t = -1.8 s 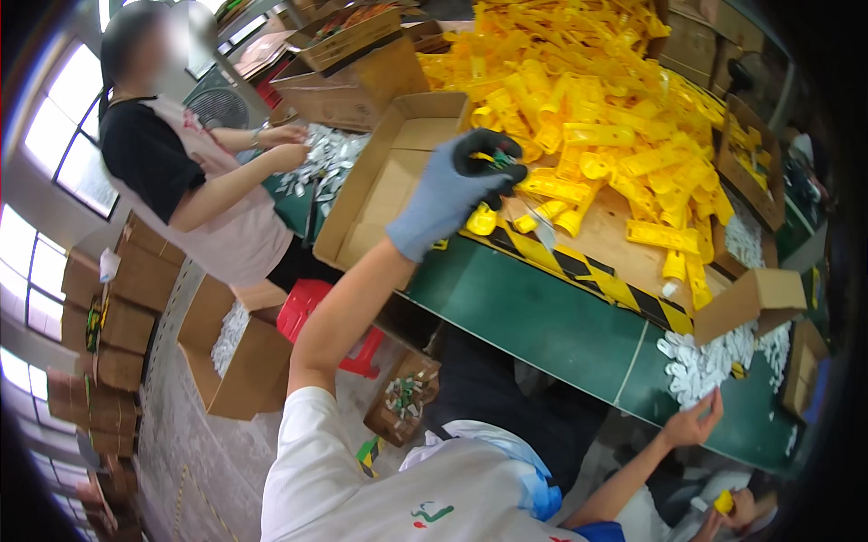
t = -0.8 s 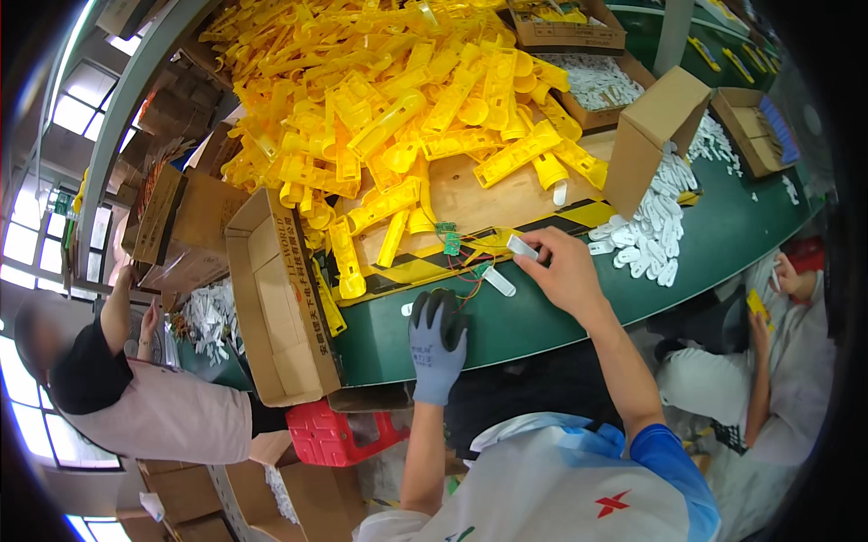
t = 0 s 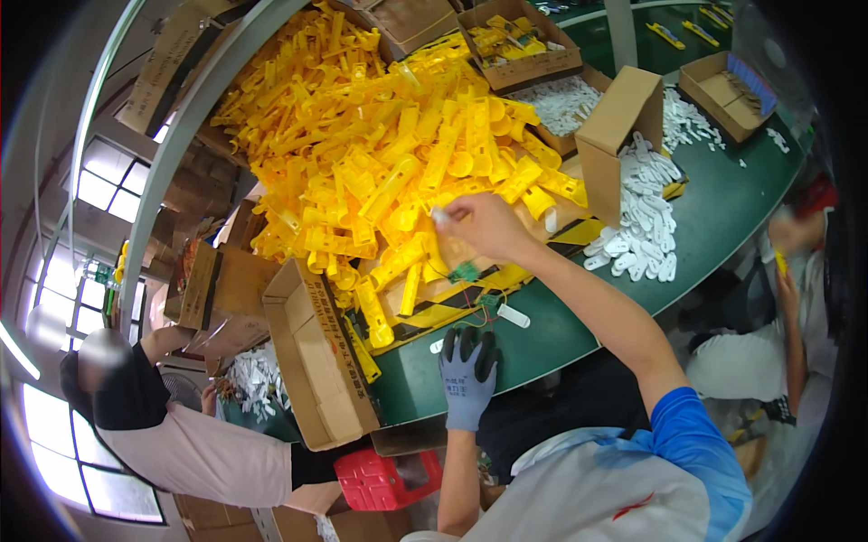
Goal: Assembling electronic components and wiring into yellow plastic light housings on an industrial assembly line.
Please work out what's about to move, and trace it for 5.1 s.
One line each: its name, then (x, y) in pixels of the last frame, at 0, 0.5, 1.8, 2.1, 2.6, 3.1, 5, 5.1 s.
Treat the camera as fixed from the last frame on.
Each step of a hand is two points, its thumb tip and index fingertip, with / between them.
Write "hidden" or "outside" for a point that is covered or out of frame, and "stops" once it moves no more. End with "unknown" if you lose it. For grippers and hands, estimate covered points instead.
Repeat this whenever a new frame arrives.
green circuit board with wired battery: (465, 272) (529, 258) (519, 329) (491, 335) (538, 373) (491, 364) (554, 352) (555, 353)
left hand: (493, 361)/(487, 335) (487, 362)/(480, 337) (527, 334)/(508, 312) (500, 345)/(484, 323) (526, 392)/(526, 372) (487, 372)/(490, 349) (514, 201)/(489, 171) (514, 200)/(491, 168)
right hand: (449, 233)/(457, 223) (540, 205)/(543, 204) (553, 314)/(555, 293) (595, 329)/(593, 306) (512, 328)/(535, 308) (527, 340)/(519, 325) (569, 354)/(569, 346) (570, 355)/(570, 346)

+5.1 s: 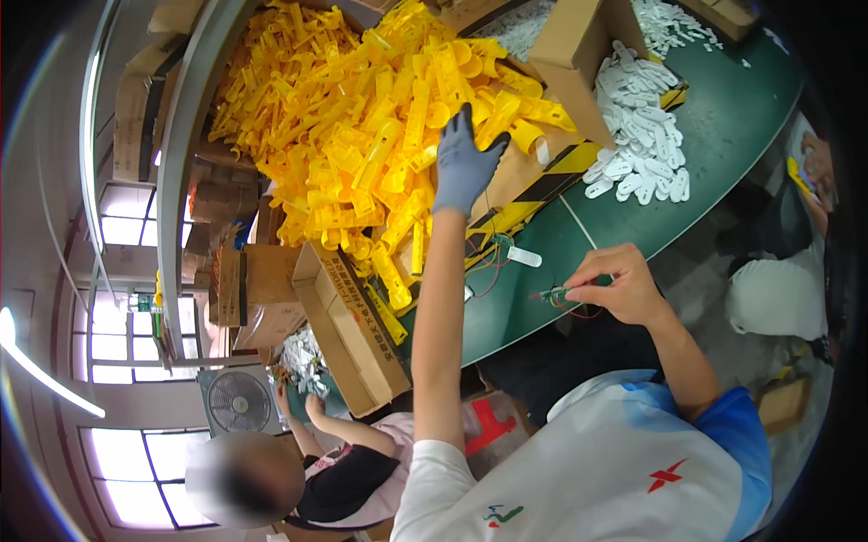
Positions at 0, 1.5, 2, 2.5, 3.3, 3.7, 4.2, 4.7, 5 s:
green circuit board with wired battery: (556, 295) (548, 266) (545, 262) (544, 269) (528, 266) (527, 268) (526, 273) (526, 268) (532, 265)
yellow plastic light housing: (496, 122) (557, 278) (555, 280) (555, 282) (542, 281) stops
left hand: (496, 141)/(467, 115) (526, 269)/(547, 257) (536, 272)/(548, 265) (552, 269)/(545, 256) (530, 267)/(536, 252) (528, 268)/(535, 253) (532, 271)/(532, 255) (522, 267)/(532, 250) (519, 265)/(535, 255)
right hand: (574, 296)/(572, 287) (557, 261)/(563, 260) (555, 260)/(566, 260) (558, 266)/(568, 268) (583, 237)/(585, 264) (582, 242)/(578, 264) (579, 244)/(585, 267) (601, 196)/(594, 183) (594, 214)/(583, 202)

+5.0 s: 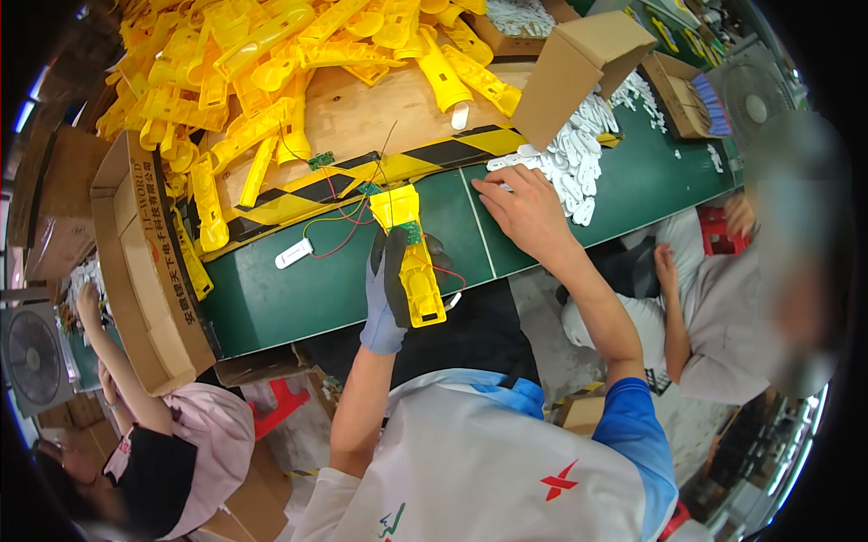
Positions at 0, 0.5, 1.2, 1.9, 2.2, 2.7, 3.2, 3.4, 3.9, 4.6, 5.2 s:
green circuit board with wired battery: (408, 233) (397, 239) (402, 246) (400, 247) (399, 248) (409, 238) (418, 235) (416, 239) (422, 248) (415, 237) (660, 152)
yellow plastic light housing: (411, 256) (406, 257) (413, 255) (420, 255) (421, 255) (422, 250) (423, 253) (419, 257) (422, 260) (418, 250) (661, 163)
small white plastic switch piece: (499, 184) (493, 194) (436, 227) (448, 222) (450, 223) (443, 230) (439, 237) (434, 236) (436, 238) (438, 238) (669, 154)
left hand: (396, 229)/(411, 223) (397, 231)/(415, 219) (413, 241)/(412, 224) (418, 236)/(408, 210) (430, 243)/(402, 209) (433, 246)/(424, 225) (427, 252)/(419, 233) (421, 251)/(413, 235) (425, 252)/(416, 235) (427, 258)/(401, 229) (448, 285)/(442, 246)
right hand: (492, 201)/(486, 185) (504, 198)/(505, 185) (445, 244)/(443, 231) (447, 242)/(441, 221) (446, 245)/(438, 217) (444, 251)/(437, 221) (440, 257)/(431, 226) (438, 254)/(427, 225) (441, 257)/(430, 228) (446, 290)/(446, 227) (658, 180)/(668, 175)

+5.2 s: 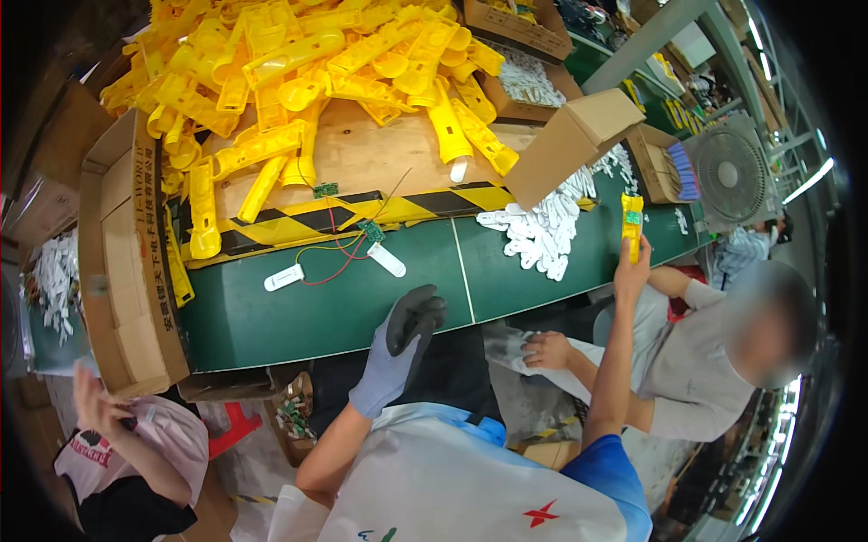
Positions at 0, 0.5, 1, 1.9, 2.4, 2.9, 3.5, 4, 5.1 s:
green circuit board with wired battery: (372, 232) (372, 232) (372, 232) (372, 232) (372, 232) (372, 232) (372, 232) (371, 230) (440, 236)
green circuit board with wired battery: (325, 190) (325, 190) (325, 190) (325, 190) (325, 190) (325, 190) (325, 190) (322, 190) (358, 255)
yellow plastic light housing: (632, 226) (641, 322) stops
left hand: (431, 324)/(428, 288) (386, 313)/(393, 301) (404, 355)/(402, 306) (375, 349)/(381, 325) (363, 346)/(368, 324) (359, 345)/(361, 326) (340, 342)/(338, 322) (299, 301)/(294, 273) (438, 247)/(431, 223)
right hand: (627, 242)/(637, 237) (472, 286)/(483, 365) (421, 306)/(447, 390) (395, 353)/(422, 407) (391, 365)/(425, 412) (395, 361)/(426, 412) (389, 360)/(420, 412) (397, 269)/(405, 250) (485, 313)/(484, 291)

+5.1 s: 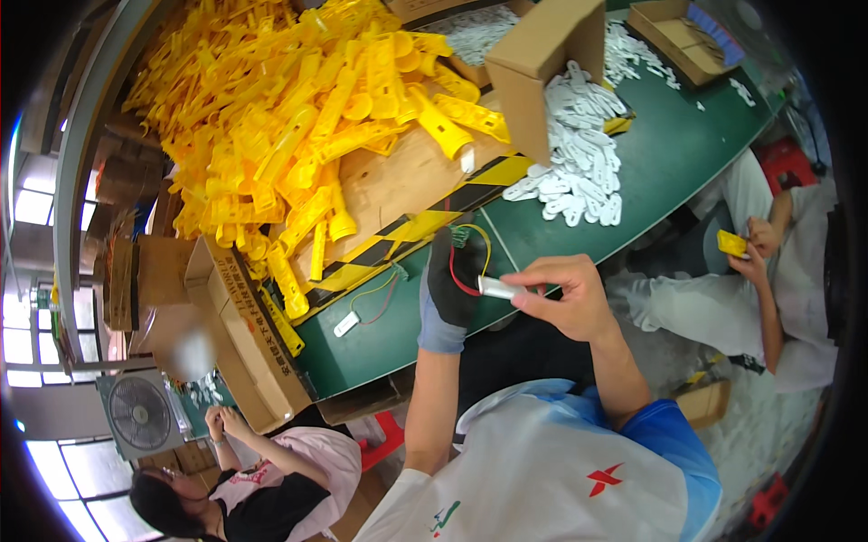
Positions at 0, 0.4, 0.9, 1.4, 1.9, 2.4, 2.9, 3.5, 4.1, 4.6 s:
green circuit board with wired battery: (458, 236) (469, 253) (415, 305) (417, 272) (505, 328) (515, 347) (499, 335) (519, 265) (540, 300) (505, 288)
yellow plastic light housing: (306, 220) (306, 220) (306, 220) (306, 220) (306, 220) (306, 220) (306, 220) (311, 213) (282, 257) (493, 272)
left hand: (468, 243)/(464, 220) (455, 238)/(453, 217) (401, 313)/(390, 304) (404, 286)/(401, 278) (503, 328)/(492, 313) (517, 353)/(507, 344) (503, 345)/(486, 336) (326, 197)/(294, 211) (331, 266)/(278, 272) (507, 305)/(483, 264)
right hand: (521, 294)/(512, 274) (582, 294)/(586, 271) (561, 309)/(566, 291) (556, 323)/(558, 323) (529, 333)/(525, 314) (533, 346)/(525, 334) (512, 323)/(506, 317) (531, 264)/(530, 259) (546, 295)/(548, 293) (518, 286)/(518, 276)

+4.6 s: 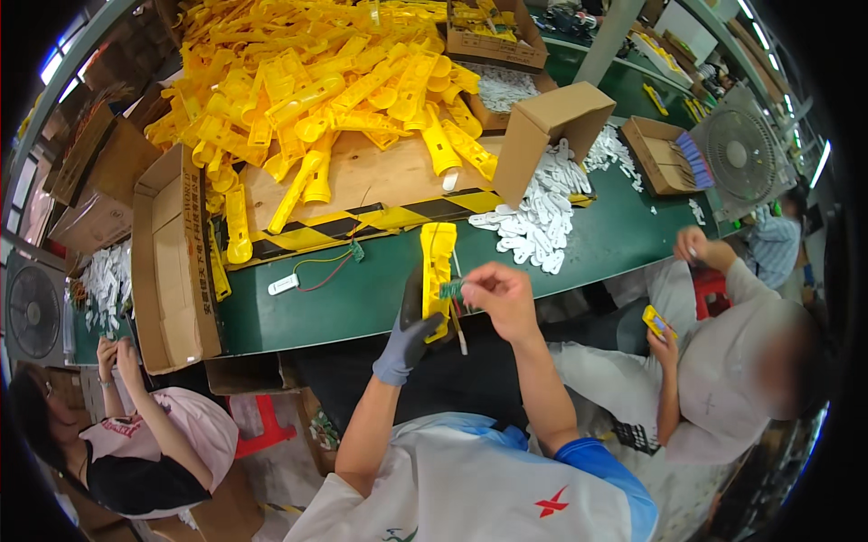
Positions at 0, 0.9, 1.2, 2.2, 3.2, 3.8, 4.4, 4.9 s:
green circuit board with wired battery: (452, 290) (419, 276) (428, 269) (430, 270) stops
left hand: (443, 310)/(429, 270) (403, 278)/(428, 270) (405, 274)/(435, 267) (423, 283)/(434, 275) (432, 276)/(441, 277) stops
right hand: (463, 292)/(465, 284) (430, 282)/(430, 276) (441, 266)/(439, 260) (444, 267)/(444, 273) (448, 275)/(456, 287) stops

